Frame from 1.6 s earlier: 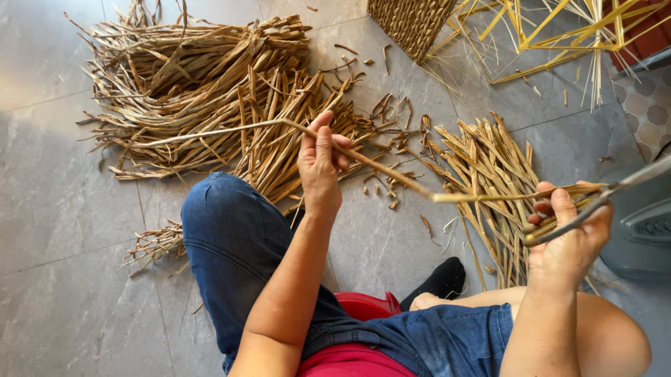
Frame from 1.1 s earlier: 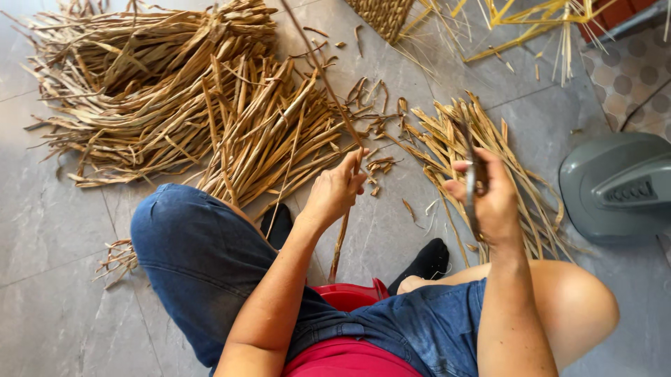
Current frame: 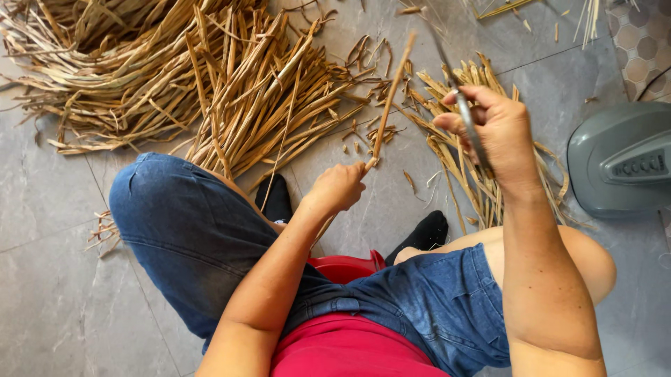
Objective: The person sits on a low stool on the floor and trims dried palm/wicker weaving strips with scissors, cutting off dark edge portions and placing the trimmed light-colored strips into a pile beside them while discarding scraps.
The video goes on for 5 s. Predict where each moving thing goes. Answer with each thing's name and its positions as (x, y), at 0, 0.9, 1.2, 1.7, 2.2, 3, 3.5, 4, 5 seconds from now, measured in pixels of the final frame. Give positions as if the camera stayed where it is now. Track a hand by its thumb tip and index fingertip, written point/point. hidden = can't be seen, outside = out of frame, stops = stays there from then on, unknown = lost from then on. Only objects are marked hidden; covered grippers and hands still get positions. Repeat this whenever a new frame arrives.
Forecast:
metal scissors: (459, 96) (575, 170) (536, 190) (419, 147) (403, 148) (433, 160) (407, 165) (403, 158) (463, 151)
dried weaving strip: (372, 162) (554, 138) (531, 158) hidden hidden hidden hidden hidden hidden
dried weaving strip: (285, 131) (285, 131) (285, 126) (362, 141) (382, 159) (351, 176) (377, 180) (384, 184) (438, 111)
left hand: (365, 186)/(361, 175) (346, 120)/(338, 107) (299, 151)/(287, 135) (373, 153)/(376, 150) (343, 129)/(354, 121) (366, 132)/(381, 120) (381, 145)/(384, 129) (387, 148)/(389, 143) (397, 154)/(403, 151)
right hand: (442, 121)/(447, 102) (579, 135)/(579, 135) (558, 175)/(543, 166) (404, 146)/(409, 146) (383, 179)/(396, 165) (407, 192)/(434, 150) (379, 200)/(409, 156) (374, 194)/(408, 157) (421, 174)/(434, 152)

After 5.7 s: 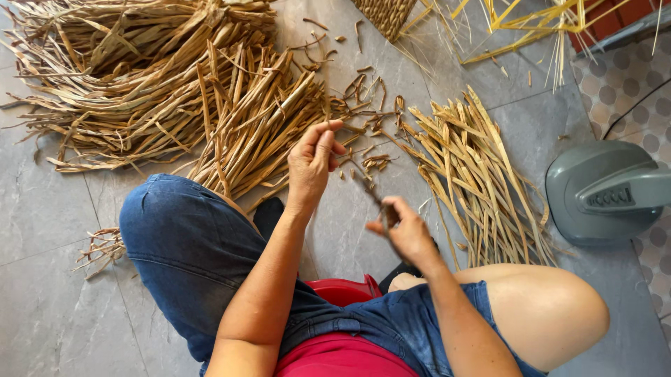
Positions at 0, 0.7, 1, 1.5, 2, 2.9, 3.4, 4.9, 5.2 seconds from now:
metal scissors: (381, 206) (431, 173) (415, 176) (438, 184) (467, 159) (468, 173) (500, 138) (412, 177) (410, 177)
dried weaving strip: (330, 141) (361, 160) (417, 199) (427, 226) (449, 171) hidden hidden hidden hidden
dried weaving strip: hidden hidden hidden hidden hidden (308, 187) (402, 192) (390, 203) (390, 205)
left hand: (330, 133)/(339, 123) (362, 165)/(365, 160) (421, 216)/(431, 204) (426, 240)/(434, 233) (409, 230)/(424, 217) (301, 180)/(297, 174) (400, 198)/(394, 195) (393, 172)/(390, 167) (393, 173)/(390, 168)
right hand: (368, 228)/(383, 206) (412, 181)/(417, 176) (413, 186)/(406, 183) (421, 194)/(434, 180) (456, 179)/(469, 158) (467, 195)/(480, 169) (470, 149)/(490, 136) (386, 205)/(406, 165) (388, 200)/(403, 175)

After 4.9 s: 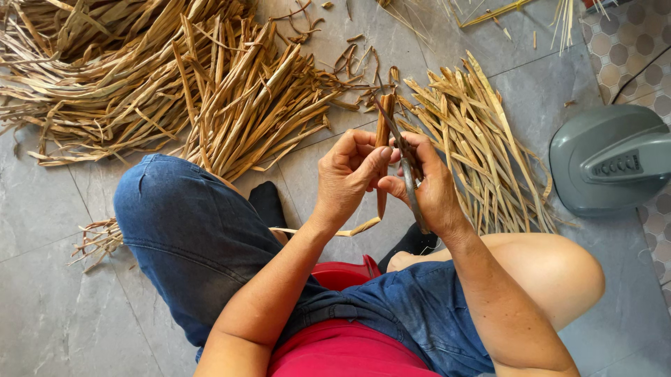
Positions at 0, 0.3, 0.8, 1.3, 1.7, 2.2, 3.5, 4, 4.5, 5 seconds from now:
metal scissors: (404, 154) (402, 154) (400, 150) (390, 142) (452, 131) (366, 222) (442, 106) (388, 151) (568, 168) (452, 189)
dried weaving strip: (382, 183) (382, 185) (374, 184) (355, 159) (419, 151) (306, 154) (369, 160) (365, 125) (585, 152) hidden
left hand: (383, 150)/(380, 144) (383, 151)/(380, 145) (379, 148)/(378, 145) (403, 176)/(405, 162) (371, 139)/(376, 124) (285, 99)/(292, 78) (366, 168)/(376, 158) (369, 150)/(377, 127) (351, 145)/(353, 130) (319, 134)/(305, 121)
right hand: (377, 186)/(398, 141) (379, 180)/(394, 152) (380, 171)/(389, 160) (394, 159)/(377, 157) (419, 165)/(421, 141) (376, 245)/(367, 220) (421, 123)/(428, 112) (361, 176)/(369, 155) (608, 147)/(606, 144) (468, 171)/(456, 168)

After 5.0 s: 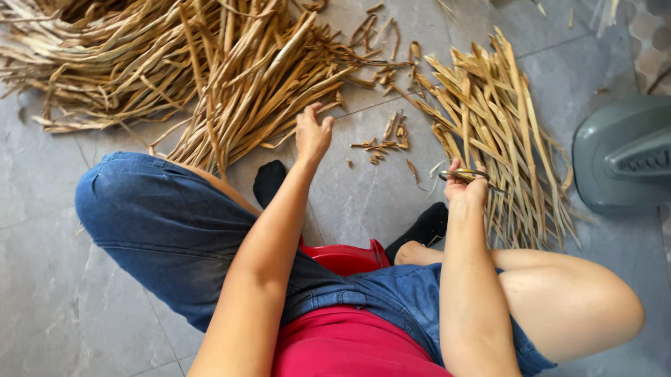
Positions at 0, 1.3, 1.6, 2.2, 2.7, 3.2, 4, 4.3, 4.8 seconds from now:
metal scissors: (470, 176) (478, 76) (460, 107) (437, 106) (433, 96) (436, 103) (462, 112) (616, 85) (512, 83)
dried weaving strip: hidden (423, 145) (425, 138) (400, 127) (404, 144) (408, 142) (444, 95) (502, 91) (371, 99)
left hand: (334, 112)/(320, 97) (417, 184)/(416, 177) (393, 112)/(399, 84) (411, 75)/(409, 67) (423, 78)/(411, 75) (427, 78)/(417, 79) (435, 93)/(432, 89) (417, 90)/(442, 96) outside
right hand: (488, 159)/(476, 155) (436, 102)/(455, 83) (424, 138)/(436, 105) (403, 143)/(430, 93) (395, 130)/(433, 84) (403, 128)/(429, 101) (434, 105)/(452, 82) (595, 81)/(600, 67) (480, 103)/(509, 73)

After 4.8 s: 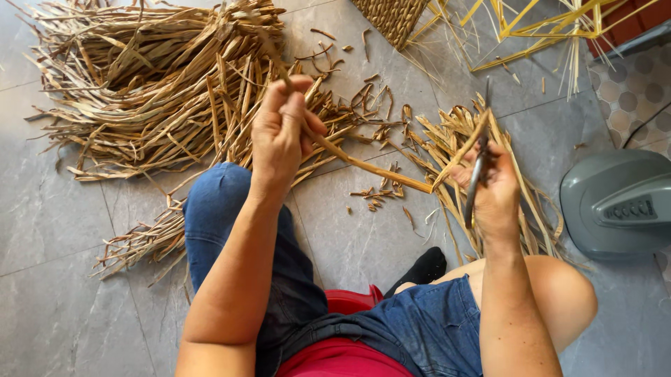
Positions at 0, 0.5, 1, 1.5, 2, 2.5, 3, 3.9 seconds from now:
metal scissors: (481, 152) (462, 159) (447, 154) (405, 173) (594, 214) (450, 226) (409, 215) (547, 163)
dried weaving strip: (362, 165) (357, 175) (357, 194) (388, 150) (564, 169) (369, 200) (349, 219) (548, 174)
left hand: (297, 94)/(309, 84) (354, 190)/(354, 190) (354, 208)/(353, 201) (393, 173)/(395, 167) (368, 159)/(371, 144) (346, 180)/(338, 165) (328, 224)/(326, 219) (370, 226)/(368, 218)
right hand: (456, 167)/(479, 143) (444, 173)/(457, 143) (430, 162)/(432, 149) (383, 195)/(394, 175) (623, 189)/(621, 184) (453, 198)/(449, 203) (391, 213)/(404, 211) (541, 172)/(553, 157)

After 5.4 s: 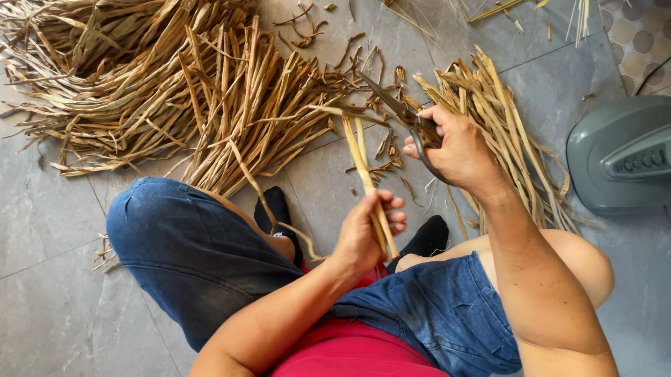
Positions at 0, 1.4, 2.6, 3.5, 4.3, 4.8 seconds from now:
metal scissors: (414, 121) (385, 101) (514, 68) (467, 78) (426, 107) (423, 109)
dried weaving strip: (370, 194) (354, 87) (318, 120) (433, 102) (396, 141) (400, 150)
dried weaving strip: (369, 183) (316, 116) (330, 121) (346, 73) stops
left hand: (371, 194)/(387, 198) (352, 53)/(349, 53) (335, 137)/(330, 112) (376, 88)/(386, 79) (394, 73)/(394, 64) (400, 84)/(402, 83)
right hand: (407, 151)/(417, 126) (371, 135)/(377, 99) (477, 86)/(487, 60) (430, 106)/(447, 89) (398, 154)/(427, 99) (393, 148)/(420, 104)

